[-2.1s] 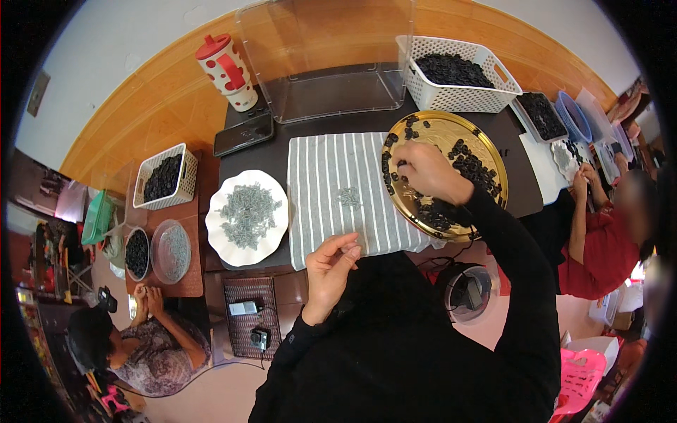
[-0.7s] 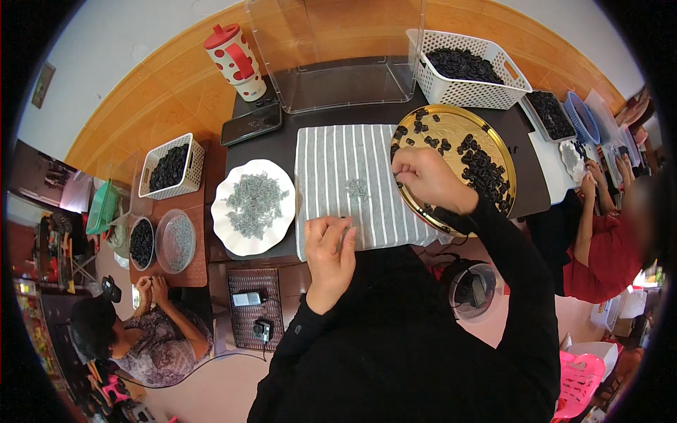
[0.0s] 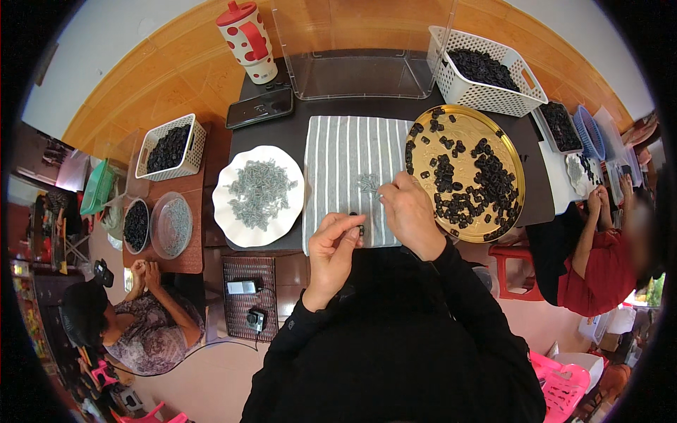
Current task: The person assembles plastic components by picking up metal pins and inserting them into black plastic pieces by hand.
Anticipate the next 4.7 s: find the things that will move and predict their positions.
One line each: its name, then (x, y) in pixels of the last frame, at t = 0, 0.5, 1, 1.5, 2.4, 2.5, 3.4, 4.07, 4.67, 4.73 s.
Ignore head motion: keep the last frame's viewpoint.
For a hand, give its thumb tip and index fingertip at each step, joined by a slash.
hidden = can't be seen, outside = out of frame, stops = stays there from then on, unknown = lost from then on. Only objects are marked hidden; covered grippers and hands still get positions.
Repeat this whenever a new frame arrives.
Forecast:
black oval plastic piece: (352, 214) (352, 214) (352, 214) (352, 214) (379, 215) (382, 215) (375, 219) (368, 224) (372, 227) (373, 227)
black plastic clip piece: (361, 231) (362, 226) (368, 232) (355, 243) (352, 233) (354, 235) (368, 231) stops
small metal spring pin: (379, 195) (370, 228) (371, 230) (355, 236) (354, 231) (356, 232) hidden hidden hidden hidden
left hand: (358, 232)/(365, 218) (360, 231)/(361, 216) (365, 236)/(367, 220) (349, 245)/(353, 234) (344, 233)/(349, 224) (346, 235)/(350, 225) (365, 232)/(368, 213) (365, 235)/(366, 214) stops
right hand: (389, 197)/(386, 194) (377, 230)/(374, 227) (376, 231)/(373, 221) (366, 238)/(361, 229) (386, 221)/(386, 221) (394, 213)/(391, 211) (383, 222)/(378, 214) (377, 228)/(372, 223) (376, 240)/(372, 221) (376, 240)/(372, 220)

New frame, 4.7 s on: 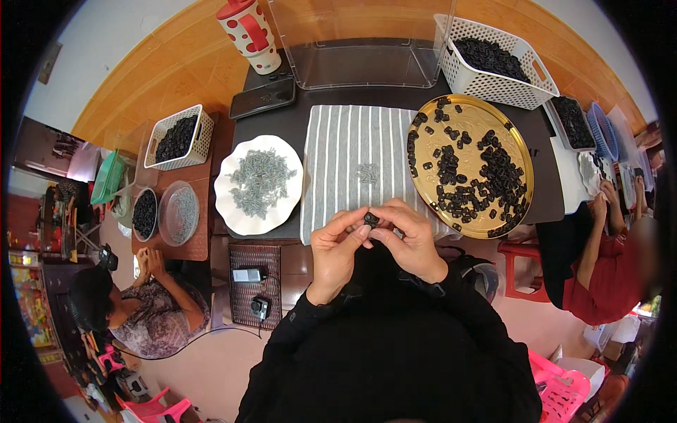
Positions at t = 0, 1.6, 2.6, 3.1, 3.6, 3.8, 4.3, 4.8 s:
left hand: (367, 230)/(367, 208) (366, 234)/(365, 207) (356, 230)/(358, 212) (372, 210)/(375, 196) (370, 197)/(374, 198) (372, 195)/(376, 199) (373, 194)/(373, 196) (370, 195)/(371, 196)
right hand: (374, 232)/(371, 210) (493, 115)/(487, 107) (384, 166)/(383, 165) (377, 208)/(374, 199) (377, 202)/(384, 189) (382, 203)/(387, 189) (382, 195)/(387, 182) (382, 193)/(387, 179)

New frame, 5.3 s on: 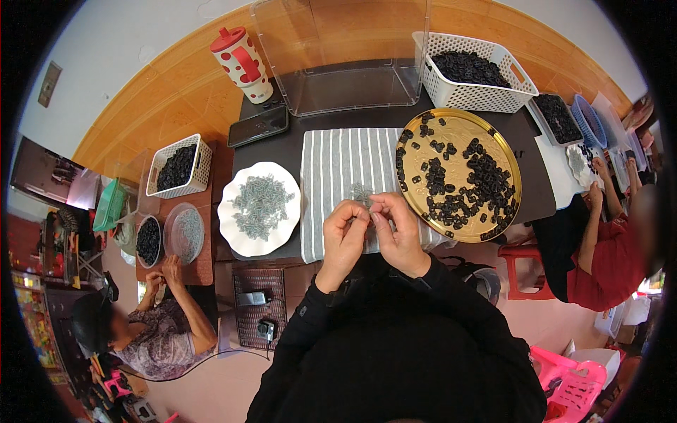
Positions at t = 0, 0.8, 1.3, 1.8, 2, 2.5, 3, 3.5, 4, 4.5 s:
black oval plastic piece: hidden hidden hidden hidden hidden (410, 213) (386, 215) (362, 217) (339, 218) (339, 218)
black plastic clip piece: hidden hidden hidden hidden hidden hidden hidden (433, 208) (368, 240) (360, 236)
small metal spring pin: (370, 211) (374, 215) (382, 216) hidden hidden hidden hidden hidden (383, 230) (376, 228)
left hand: (366, 214)/(366, 220) (367, 216)/(366, 218) (362, 217)/(362, 210) (378, 225)/(381, 217) (375, 221)/(379, 212) (385, 230)/(387, 218) (343, 223)/(345, 213) (382, 224)/(381, 213) (366, 247)/(369, 233) (357, 241)/(359, 228)
right hand: (378, 213)/(374, 197) (378, 218)/(380, 195) (383, 218)/(384, 200) (430, 205)/(426, 199) (460, 186)/(458, 180) (419, 219)/(421, 213) (443, 216)/(442, 208) (439, 215)/(442, 212) (387, 235)/(385, 230) (384, 226)/(383, 223)

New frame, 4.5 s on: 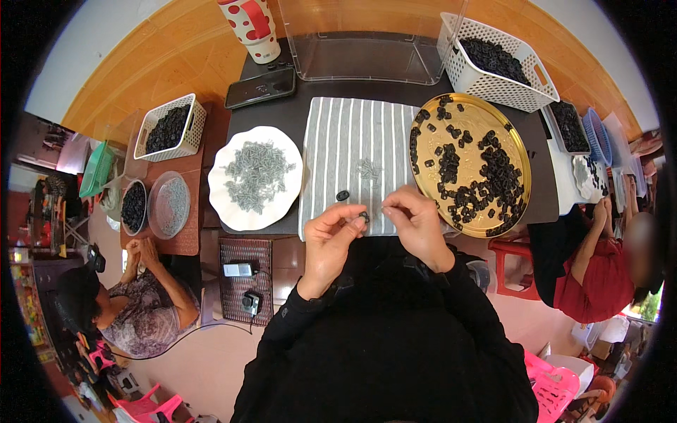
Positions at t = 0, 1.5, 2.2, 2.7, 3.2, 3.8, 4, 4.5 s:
black oval plastic piece: (343, 196) (343, 196) (373, 208) (378, 209) (384, 210) (380, 214) stops
black plastic clip piece: (364, 217) (338, 214) (340, 214) (355, 215) (369, 217) (369, 218) (373, 220) (375, 218)
small metal spring pin: (381, 209) (340, 211) (343, 213) (359, 214) (372, 217) hidden hidden hidden
left hand: (361, 221)/(364, 208) (339, 222)/(339, 204) (339, 220)/(340, 202) (354, 223)/(357, 204) (366, 224)/(370, 207) stops
right hand: (390, 208)/(389, 205) (384, 199)/(379, 193) (379, 209)/(373, 201) (395, 211)/(396, 208) (391, 210)/(384, 201) (388, 216)/(381, 206) (384, 219)/(377, 209) (378, 228)/(376, 206)

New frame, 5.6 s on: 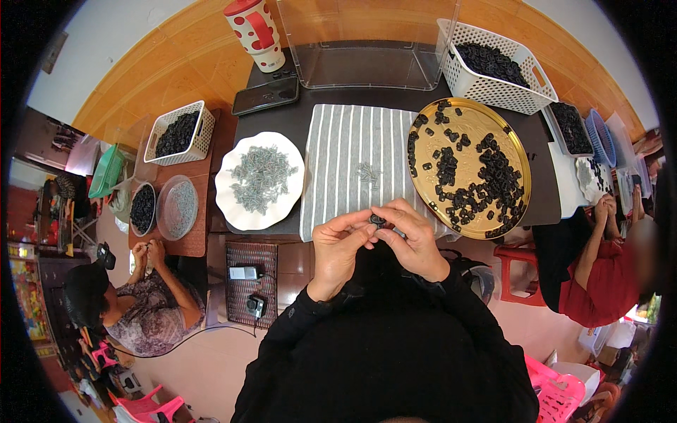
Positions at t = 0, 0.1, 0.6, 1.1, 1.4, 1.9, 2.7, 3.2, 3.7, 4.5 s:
black oval plastic piece: (378, 220) (378, 219) (381, 224) (379, 227) (380, 222) (378, 225) (378, 223) (382, 227) (386, 235) hidden
black plastic clip piece: (377, 223) (377, 223) (380, 226) (380, 230) (380, 228) (379, 228) (377, 225) (382, 230) (385, 237) hidden
left hand: (371, 228)/(371, 211) (371, 228)/(371, 211) (371, 231)/(372, 215) (372, 235)/(374, 216) (373, 236)/(375, 215) (372, 233)/(373, 217) (373, 231)/(373, 214) (378, 236)/(379, 217) (382, 239)/(381, 222) (357, 226)/(356, 207)
right hand: (380, 233)/(374, 208) (381, 231)/(375, 207) (383, 231)/(377, 211) (387, 225)/(382, 219) (388, 221)/(384, 218) (385, 223)/(380, 220) (382, 231)/(380, 214) (386, 233)/(386, 218) (390, 238)/(390, 224) (407, 188)/(402, 176)

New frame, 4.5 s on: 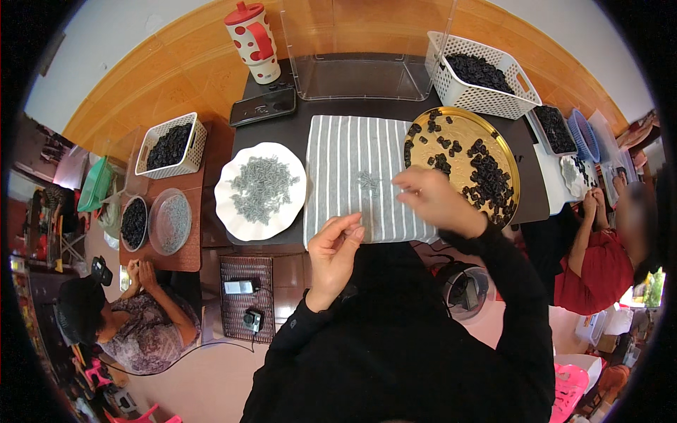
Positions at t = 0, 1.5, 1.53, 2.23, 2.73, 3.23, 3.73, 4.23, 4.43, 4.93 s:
black oval plastic piece: hidden (407, 164) (407, 164) (380, 226) (363, 227) (362, 218) hidden hidden hidden hidden
black plastic clip piece: hidden hidden hidden (413, 182) (413, 182) (413, 182) hidden hidden hidden (393, 211)
small metal spring pin: hidden hidden hidden hidden hidden (382, 220) hidden hidden hidden (398, 211)
left hand: (360, 232)/(359, 213) (367, 231)/(369, 217) (367, 231)/(369, 217) (377, 231)/(381, 218) (361, 232)/(363, 218) (358, 222)/(361, 208) (407, 181)/(411, 170) (407, 179)/(409, 177) (410, 174)/(415, 168) (384, 213)/(388, 204)
right hand: (406, 193)/(401, 182) (414, 168)/(411, 160) (415, 168)/(413, 162) (391, 229)/(394, 224) (375, 213)/(374, 208) (390, 222)/(388, 218) (391, 233)/(386, 224) (391, 233)/(387, 228) (391, 232)/(389, 226) (401, 213)/(403, 211)

